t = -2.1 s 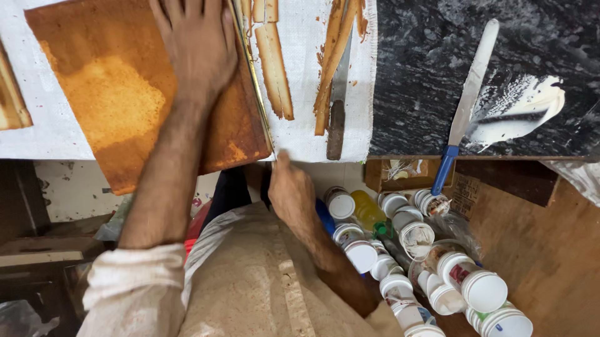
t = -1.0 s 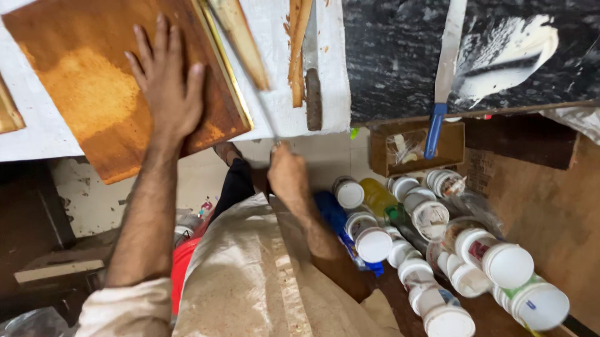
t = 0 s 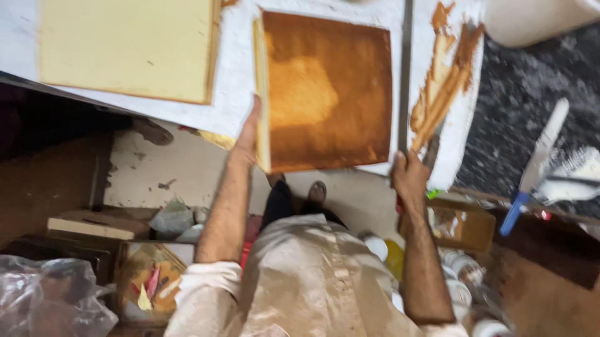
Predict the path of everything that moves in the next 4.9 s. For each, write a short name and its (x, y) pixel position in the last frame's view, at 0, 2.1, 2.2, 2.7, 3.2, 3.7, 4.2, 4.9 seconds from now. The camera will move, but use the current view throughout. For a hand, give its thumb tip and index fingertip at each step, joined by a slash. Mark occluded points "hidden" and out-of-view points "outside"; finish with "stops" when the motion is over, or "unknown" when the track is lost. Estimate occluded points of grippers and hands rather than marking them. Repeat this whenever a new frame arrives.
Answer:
square brown sponge cake on gold board: (323, 92) (278, 89) (280, 90) (284, 97) (285, 90) (283, 91) (283, 86) (278, 86)
long red-handled knife: (405, 80) (354, 114) (355, 118) (348, 123) (351, 117) (351, 119) (349, 110) (344, 108)
left hand: (254, 101)/(284, 106) (354, 50)/(340, 56) (352, 56)/(337, 67) (356, 104)/(354, 73) (355, 103)/(353, 72) (355, 103)/(354, 72) (355, 106)/(351, 76) (352, 47)/(350, 18)
right hand: (400, 156)/(398, 164) (362, 190)/(367, 186) (360, 191)/(366, 194) (353, 183)/(360, 185) (355, 183)/(360, 179) (353, 183)/(359, 185) (353, 183)/(359, 183) (357, 181)/(362, 176)

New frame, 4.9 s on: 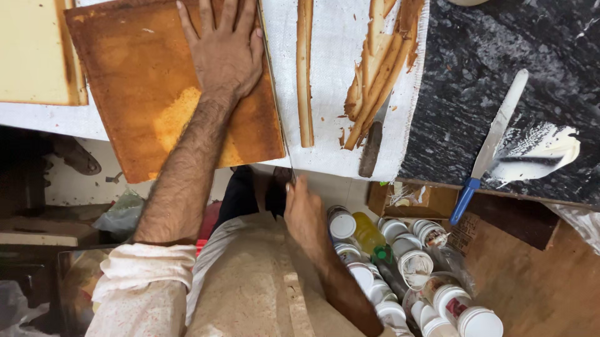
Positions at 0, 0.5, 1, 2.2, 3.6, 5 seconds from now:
square brown sponge cake on gold board: (176, 84) (176, 85) hidden (161, 112) (122, 85) (131, 67)
long red-handled knife: (275, 98) (276, 105) (275, 102) (331, 65) stops
right hand: (289, 190)/(296, 182) (287, 186)/(294, 180) (285, 192)/(291, 187) (250, 85)/(263, 55) (132, 98)/(108, 42) (146, 85)/outside

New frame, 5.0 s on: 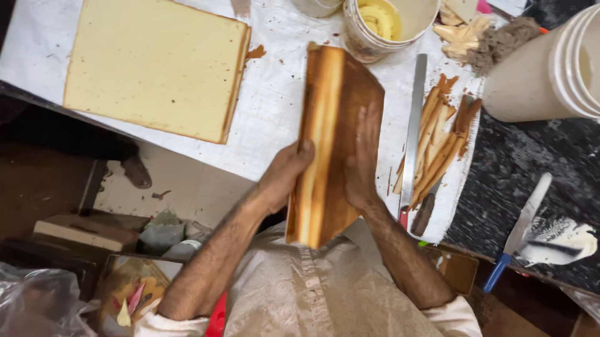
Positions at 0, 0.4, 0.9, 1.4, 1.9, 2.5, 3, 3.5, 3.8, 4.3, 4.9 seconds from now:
square brown sponge cake on gold board: (336, 145) (339, 213) (298, 207) (167, 95) outside outside outside hidden hidden hidden hidden
wooden-handled knife: (435, 187) (435, 187) (435, 187) (435, 187) (435, 187) (435, 187) (435, 187) (435, 187) (430, 201) (421, 176) (396, 197)
left hand: (303, 150)/(317, 149) (247, 245)/(280, 213) (218, 228)/(248, 208) (120, 153)/(138, 132) outside outside outside outside (331, 109)/(329, 100) (388, 163)/(379, 148) (360, 133)/(367, 135)
right hand: (339, 155)/(360, 112) (312, 300)/(346, 247) (377, 171)/(395, 139) (342, 181)/(347, 165) (271, 126)/(287, 109) (273, 127)/(290, 113) (266, 127)/(281, 109) (397, 195)/(414, 192) (425, 215)/(441, 208) (428, 223)/(441, 208) (421, 248)/(427, 234)

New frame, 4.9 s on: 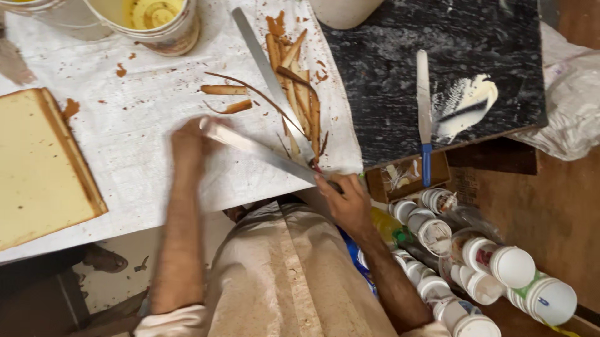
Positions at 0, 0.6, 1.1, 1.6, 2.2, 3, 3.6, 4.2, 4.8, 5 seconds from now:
long red-handled knife: (281, 101) (281, 101) (281, 101) (281, 101) (278, 93) (337, 136) (321, 92) (355, 95) (387, 91) (375, 87)
wooden-handled knife: (277, 159) (389, 116) stops
bunch of cake crust trimmings: (295, 94) (295, 94) (295, 94) (295, 94) (295, 94) (240, 106) (219, 115) (208, 121) stops
white table cloth: (127, 122) (127, 122) (127, 122) (127, 122) (127, 122) (127, 122) (127, 122) (115, 125) (109, 126) (101, 126)
left hand: (203, 124)/(211, 120) (195, 150)/(180, 136) (190, 172)/(180, 161) (151, 195)/(145, 186) (222, 143)/(210, 129) (247, 113)/(234, 81) (214, 129)/(207, 107) (359, 144)/(337, 125) (249, 63)/(257, 75) (337, 112)/(335, 116)
right hand: (328, 189)/(320, 176) (352, 118)/(368, 91) (313, 78)/(318, 59) (339, 127)/(336, 113) (314, 166)/(311, 141) (347, 201)/(350, 189) (336, 161)/(338, 147) (366, 171)/(369, 160) (408, 202)/(412, 189) (392, 196)/(397, 179)

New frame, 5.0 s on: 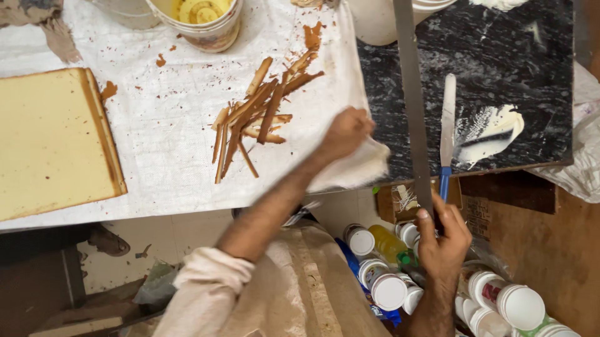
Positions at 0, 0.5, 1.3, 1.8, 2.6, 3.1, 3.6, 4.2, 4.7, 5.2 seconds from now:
long red-handled knife: (413, 103) (335, 87) (330, 92) (309, 95) (342, 111) (332, 64) (315, 82) (308, 84) (259, 127) (207, 175)
bunch of cake crust trimmings: (253, 112) (253, 112) (253, 112) (253, 112) (253, 112) (253, 112) (253, 112) (233, 137) (191, 189) (175, 225)
white table cloth: (150, 108) (143, 109) (136, 131) stops
stained white tub of yellow syrup: (200, 14) (200, 14) (199, 9) (212, 25) stops
black tray of cake scraps: hidden hidden hidden hidden hidden (97, 246) (176, 260) (212, 231) (215, 230) (204, 235)
left hand: (373, 123)/(370, 126) (340, 216)/(347, 191) (178, 10)/(156, 6) (153, 126)/(150, 112) (68, 188)/(76, 190) (96, 261)/(110, 256) (176, 303)/(182, 300) (209, 265)/(212, 261) (215, 264)/(220, 260) (209, 271)/(215, 268)
right hand: (423, 209)/(429, 193) (348, 150)/(350, 141) (349, 151)/(348, 142) (336, 152)/(334, 143) (316, 143)/(320, 135) (343, 133)/(344, 118) (331, 136)/(330, 121) (331, 147)/(331, 135) (302, 183)/(298, 175) (263, 215)/(258, 205)

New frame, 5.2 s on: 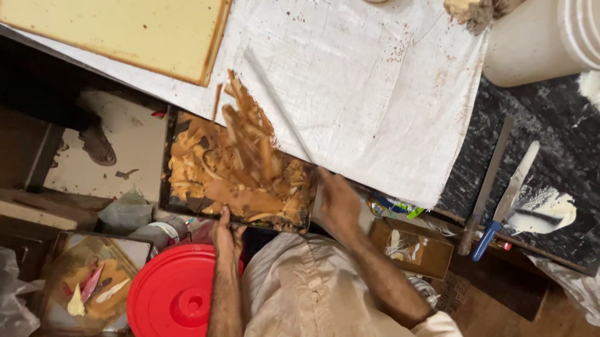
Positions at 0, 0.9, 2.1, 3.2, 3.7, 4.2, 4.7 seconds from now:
long red-handled knife: (284, 114) (330, 97) (327, 125) (268, 199) (325, 213) (409, 110) (348, 98)
bunch of cake crust trimmings: (248, 136) (216, 165) (236, 170) (222, 168) hidden hidden hidden
black tray of cake scraps: (239, 170) (210, 181) (237, 176) (221, 184) (130, 114) hidden hidden
left hand: (225, 208)/(230, 209) (191, 231)/(198, 230) (220, 223)/(225, 221) (209, 237)/(216, 239) (122, 130)/(133, 130) (117, 80)/(126, 79) (105, 137)/(111, 134)
right hand: (331, 175)/(329, 164) (367, 109)/(361, 100) (384, 171)/(373, 158) (324, 225)/(313, 210) (375, 224)/(359, 205) (381, 171)/(386, 150) (369, 159)/(367, 136)

